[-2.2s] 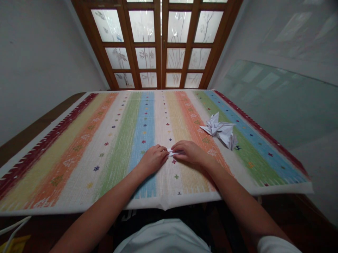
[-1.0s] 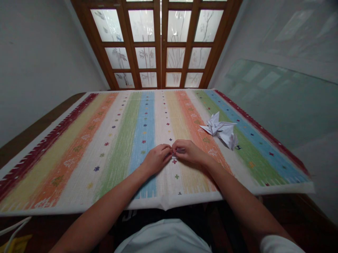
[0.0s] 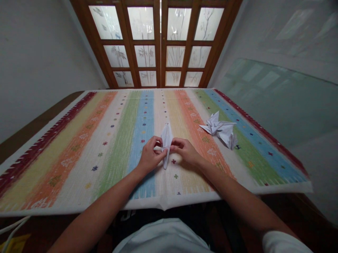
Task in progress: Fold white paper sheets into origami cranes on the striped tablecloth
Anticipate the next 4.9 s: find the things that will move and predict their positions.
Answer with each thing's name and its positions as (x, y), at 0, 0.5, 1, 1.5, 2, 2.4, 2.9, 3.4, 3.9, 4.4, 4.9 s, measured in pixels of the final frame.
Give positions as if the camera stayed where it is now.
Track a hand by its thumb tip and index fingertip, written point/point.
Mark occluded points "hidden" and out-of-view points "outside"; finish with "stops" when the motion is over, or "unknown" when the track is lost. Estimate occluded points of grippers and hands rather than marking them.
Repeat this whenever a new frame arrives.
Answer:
left hand: (167, 148)/(162, 146) (164, 145)/(164, 145) (167, 148)/(165, 146) (166, 147)/(167, 146) (165, 144)/(161, 153) (166, 146)/(163, 136) (169, 150)/(164, 139) (165, 147)/(165, 148) (167, 148)/(167, 146) (165, 146)/(161, 146) (166, 147)/(164, 144)
right hand: (167, 148)/(170, 150) (169, 145)/(171, 145) (169, 147)/(170, 145) (168, 146)/(176, 143) (174, 150)/(164, 146) (169, 155)/(165, 152) (168, 149)/(173, 136) (171, 146)/(169, 147) (170, 147)/(170, 146) (171, 145)/(171, 143) (168, 147)/(171, 139)

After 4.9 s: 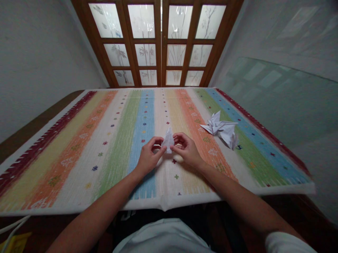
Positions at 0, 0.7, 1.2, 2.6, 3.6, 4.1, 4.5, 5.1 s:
white paper origami crane: (168, 141) (168, 142) (172, 150) (170, 149) (173, 151) (170, 145) (171, 145) (169, 149)
left hand: (166, 147)/(164, 144) (170, 152)/(162, 143) (173, 162)/(166, 149) (173, 159)/(166, 149) (173, 160)/(170, 151) (171, 154)/(169, 147) (169, 152)/(172, 150) (164, 151)/(167, 140)
right hand: (168, 147)/(171, 139) (168, 151)/(170, 133) (175, 142)/(174, 135) (174, 142)/(174, 146) (173, 146)/(184, 143) (173, 141)/(172, 137) (172, 142)/(171, 138) (170, 146)/(169, 141)

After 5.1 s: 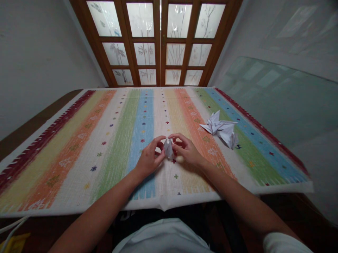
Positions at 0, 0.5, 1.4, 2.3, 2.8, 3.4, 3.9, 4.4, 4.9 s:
white paper origami crane: (168, 148) (168, 149) (168, 146) (168, 145) (170, 145) (173, 146) (173, 142) (199, 118) (201, 131)
left hand: (164, 151)/(166, 139) (164, 151)/(166, 149) (162, 147)/(158, 149) (164, 148)/(160, 146) (164, 148)/(160, 146) (162, 145)/(159, 142) (159, 141)/(158, 135) (162, 147)/(164, 147) (166, 161)/(169, 149)
right hand: (170, 146)/(169, 141) (173, 145)/(173, 149) (173, 144)/(175, 137) (172, 145)/(172, 139) (173, 141)/(175, 139) (181, 136)/(178, 128) (184, 130)/(183, 127) (200, 122)/(203, 120) (183, 135)/(184, 138)

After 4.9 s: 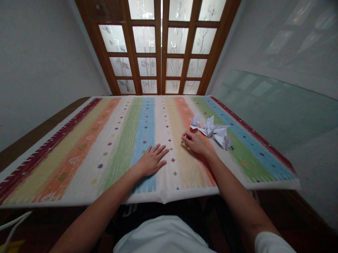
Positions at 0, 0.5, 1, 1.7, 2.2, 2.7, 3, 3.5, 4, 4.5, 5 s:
white paper origami crane: (196, 124) (196, 124) (196, 124) (196, 124) (196, 124) (194, 134) (192, 132) (163, 147) (162, 150) stops
left hand: (167, 162)/(169, 151) (165, 161)/(167, 146) (159, 168)/(159, 147) (158, 170)/(159, 147) (156, 155)/(158, 151) (157, 151)/(159, 147) (155, 146)/(158, 144) (160, 148)/(159, 137) (158, 144)/(155, 142) (161, 147)/(160, 149) (159, 149)/(161, 146)
right hand: (182, 138)/(183, 141) (169, 165)/(165, 145) (172, 173)/(165, 147) (172, 172)/(166, 147) (193, 127)/(195, 118) (192, 127)/(189, 125) (189, 129)/(186, 126) (170, 138)/(169, 137) (173, 132)/(167, 129) (163, 147)/(163, 141) (163, 143)/(164, 140)

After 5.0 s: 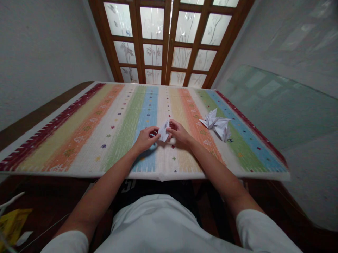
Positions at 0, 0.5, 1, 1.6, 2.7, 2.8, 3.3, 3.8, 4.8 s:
white paper origami crane: (164, 131) (165, 133) (162, 132) (157, 125) (162, 124) (160, 126) (161, 130) (162, 132) (162, 134)
left hand: (160, 135)/(162, 133) (161, 135)/(162, 134) (159, 133)/(159, 134) (153, 127)/(153, 128) (163, 134)/(161, 133) (165, 135)/(161, 132) (163, 133)/(159, 133) (161, 132)/(156, 133) (157, 134)/(155, 125)
right hand: (164, 130)/(165, 127) (166, 126)/(166, 118) (163, 130)/(164, 124) (159, 144)/(159, 144) (160, 134)/(161, 131) (160, 135)/(161, 132) (162, 130)/(162, 129) (163, 132)/(162, 130) (165, 128)/(164, 122)

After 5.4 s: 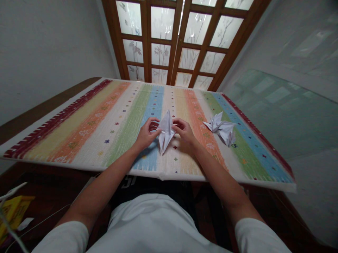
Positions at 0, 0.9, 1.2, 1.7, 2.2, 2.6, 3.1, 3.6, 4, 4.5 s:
white paper origami crane: (166, 132) (167, 135) (170, 135) (166, 140) (164, 125) (164, 125) (167, 129) (167, 129) (167, 131) (161, 130)
left hand: (162, 131)/(159, 123) (164, 132)/(160, 128) (165, 132)/(160, 128) (161, 130)/(157, 130) (158, 125)/(154, 124) (162, 130)/(159, 125) (159, 137)/(162, 124) (165, 136)/(160, 127) (162, 131)/(162, 128) (158, 124)/(159, 124)
right hand: (170, 127)/(170, 125) (169, 132)/(167, 126) (173, 126)/(170, 127) (172, 134)/(172, 124) (171, 129)/(174, 127) (167, 131)/(170, 130) (164, 135)/(165, 121) (167, 131)/(167, 124) (166, 131)/(165, 125) (165, 142)/(162, 121)

